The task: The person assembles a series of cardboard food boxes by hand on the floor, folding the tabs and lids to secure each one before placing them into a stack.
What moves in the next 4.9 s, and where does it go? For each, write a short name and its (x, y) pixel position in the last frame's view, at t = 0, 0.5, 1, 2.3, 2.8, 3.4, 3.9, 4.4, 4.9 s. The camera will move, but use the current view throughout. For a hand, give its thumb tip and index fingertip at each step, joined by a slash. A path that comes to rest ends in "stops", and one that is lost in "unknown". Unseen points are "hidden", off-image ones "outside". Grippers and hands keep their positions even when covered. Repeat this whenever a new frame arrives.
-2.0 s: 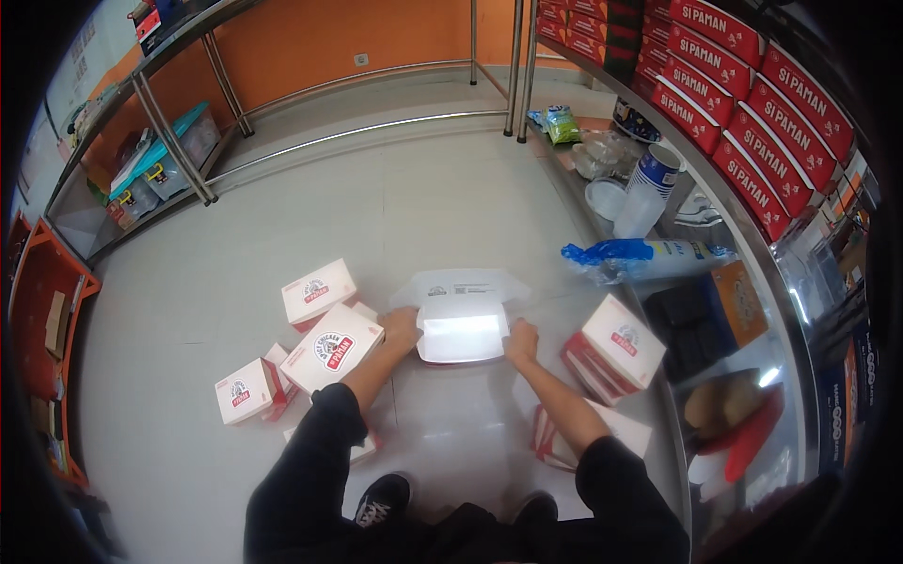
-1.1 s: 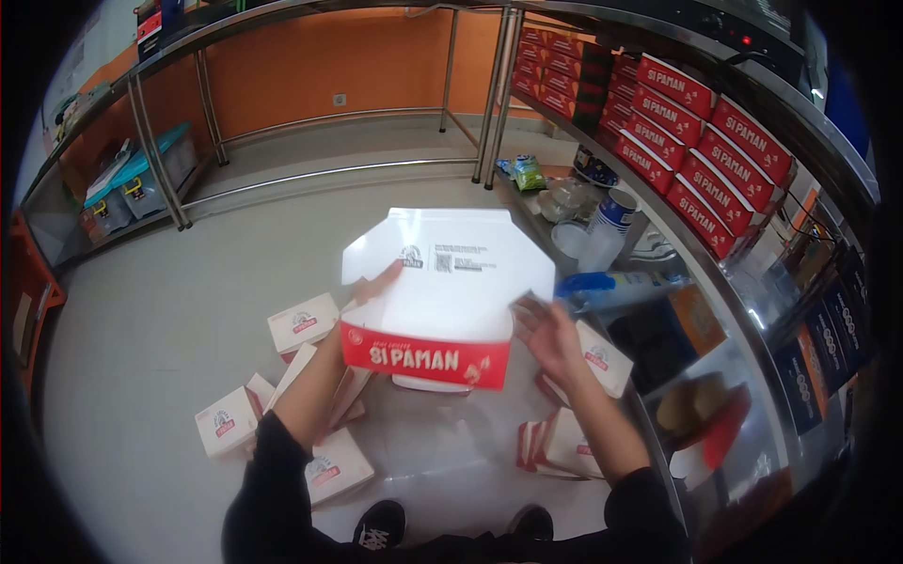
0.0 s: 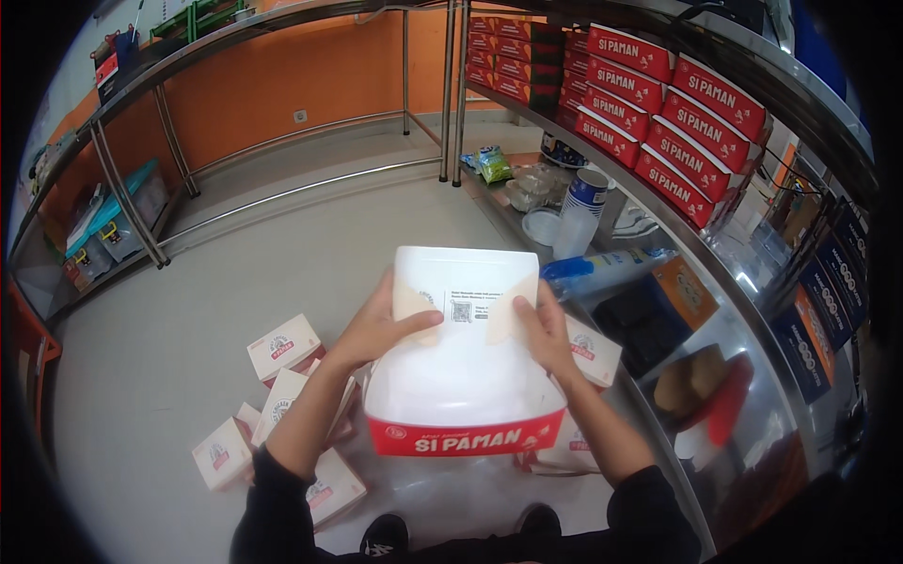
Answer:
red and white cardboard food box: (463, 355) (460, 367) (466, 380) (459, 395) (463, 350) (454, 376) (458, 398) (419, 378) (428, 399)
left hand: (435, 308)/(420, 256) (388, 285)/(394, 291) (404, 295)/(414, 270) (425, 332)/(425, 326) (411, 323)/(428, 321) (444, 342)/(419, 307) (431, 370)/(414, 359) (379, 330)/(374, 313) (366, 369)/(366, 348)
right hand: (522, 292)/(507, 285) (533, 285)/(519, 288) (522, 295)/(516, 267) (497, 330)/(492, 321) (521, 290)/(513, 276) (484, 363)/(498, 360) (498, 365)/(498, 365) (488, 324)/(498, 320) (486, 367)/(485, 351)

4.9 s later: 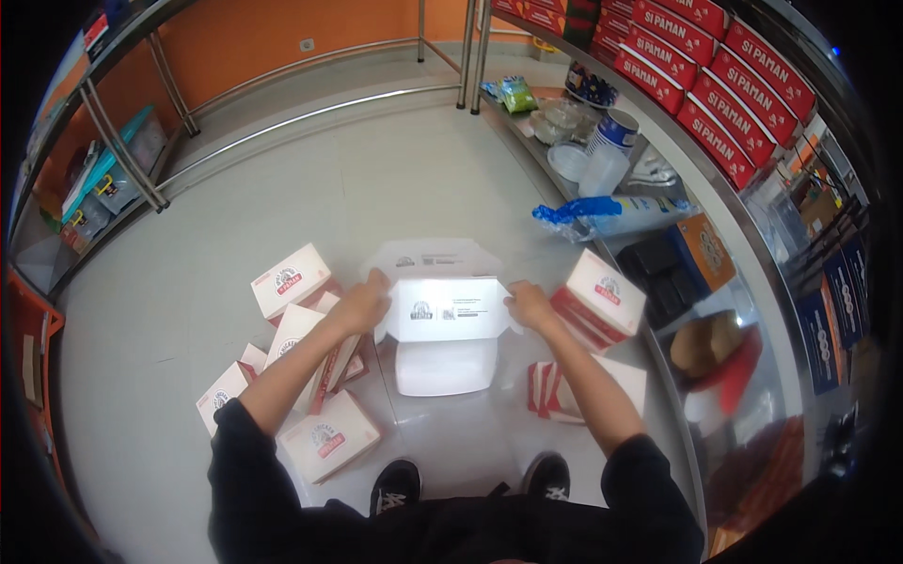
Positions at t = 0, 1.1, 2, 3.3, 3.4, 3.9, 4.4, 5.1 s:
red and white cardboard food box: (446, 336) (450, 375) (441, 378) stops
left hand: (382, 302)/(382, 278) (404, 367)/(398, 354) (392, 364)/(393, 356) (386, 349)/(391, 365) (390, 345)/(391, 362) (394, 356)/(399, 366) (399, 370)/(396, 365) (409, 390)/(403, 359)
right hand: (507, 303)/(506, 286) (495, 384)/(503, 357) (485, 393)/(490, 363) (494, 372)/(485, 381) (499, 364)/(485, 374) (489, 374)/(487, 368) (488, 385)/(487, 364) (486, 377)/(485, 364)

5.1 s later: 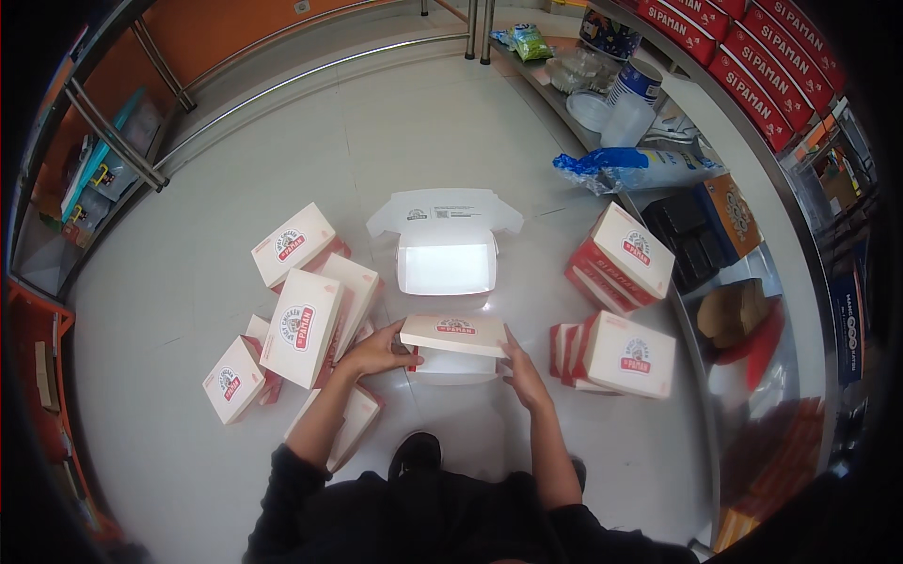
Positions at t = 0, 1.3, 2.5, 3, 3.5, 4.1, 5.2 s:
red and white cardboard food box: (454, 347) (451, 346) (452, 351) (454, 354) (459, 354) (461, 355) (435, 363)
left hand: (423, 356)/(416, 322) (408, 328)/(406, 329) (413, 357)/(402, 329) (426, 390)/(437, 356) (437, 392)/(449, 357) (428, 392)/(443, 334) (446, 427)/(429, 362)
right hand: (506, 341)/(505, 325) (494, 338)/(497, 331) (484, 370)/(493, 336) (490, 384)/(482, 358) (491, 388)/(485, 357) (469, 397)/(453, 366) (431, 427)/(432, 390)

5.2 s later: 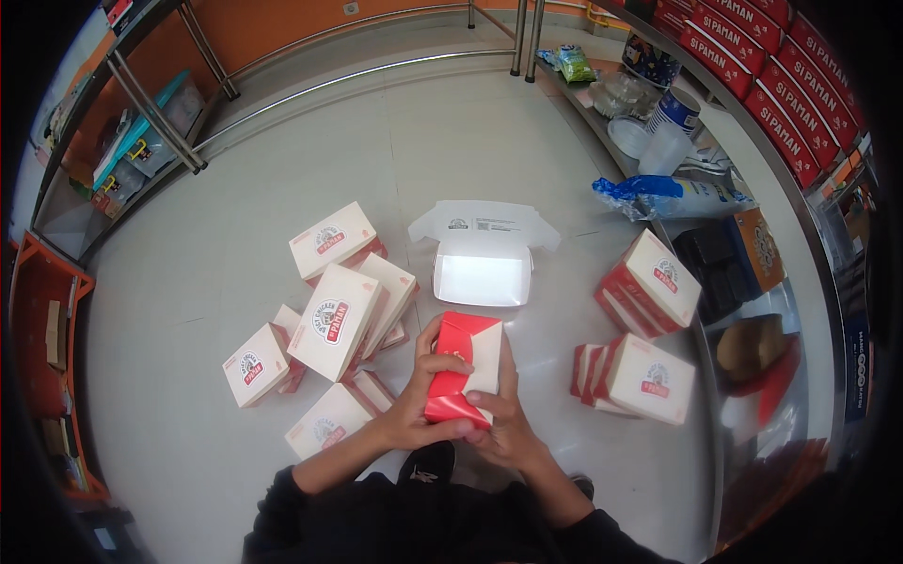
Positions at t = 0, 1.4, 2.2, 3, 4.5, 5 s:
red and white cardboard food box: (464, 369) (469, 380) (436, 372) (456, 420) (456, 420) hidden
red and white cardboard food box: (483, 258) (483, 258) (483, 258) (484, 261) (462, 340) (462, 366)
left hand: (473, 430)/(465, 365) (461, 395)/(459, 375) (391, 376)/(400, 311) (434, 273)/(429, 265) (398, 301)/(400, 299) (353, 325)/(418, 285)
right hand: (458, 429)/(465, 392) (464, 415)/(493, 361) (444, 429)/(451, 357) (529, 283)/(540, 269) (530, 325)/(532, 312) (549, 334)/(526, 291)

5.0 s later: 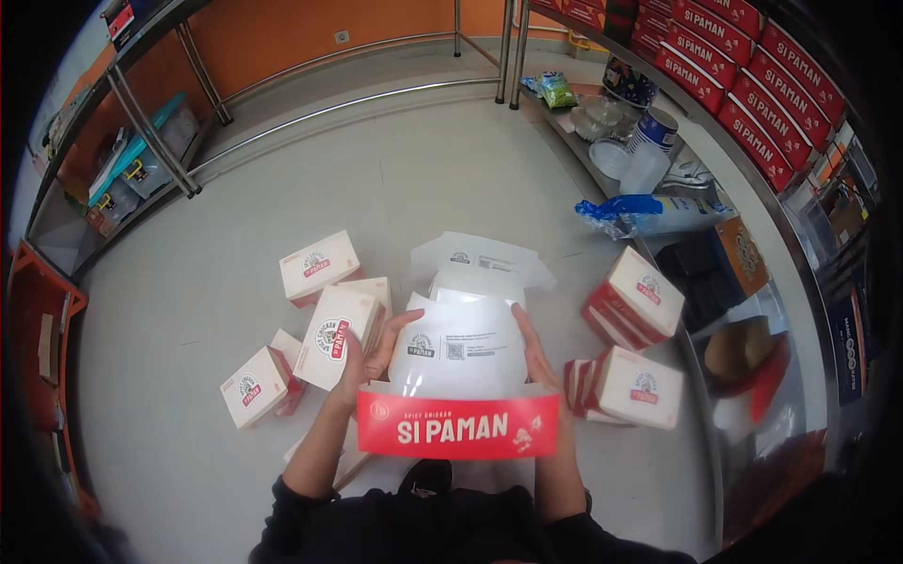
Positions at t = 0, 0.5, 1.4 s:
red and white cardboard food box: (457, 381) (451, 405) (461, 413)
left hand: (354, 343)/(414, 307) (406, 337)/(400, 319) (401, 335)/(401, 311)
right hand: (537, 348)/(515, 310) (514, 342)/(498, 354) (513, 349)/(511, 322)

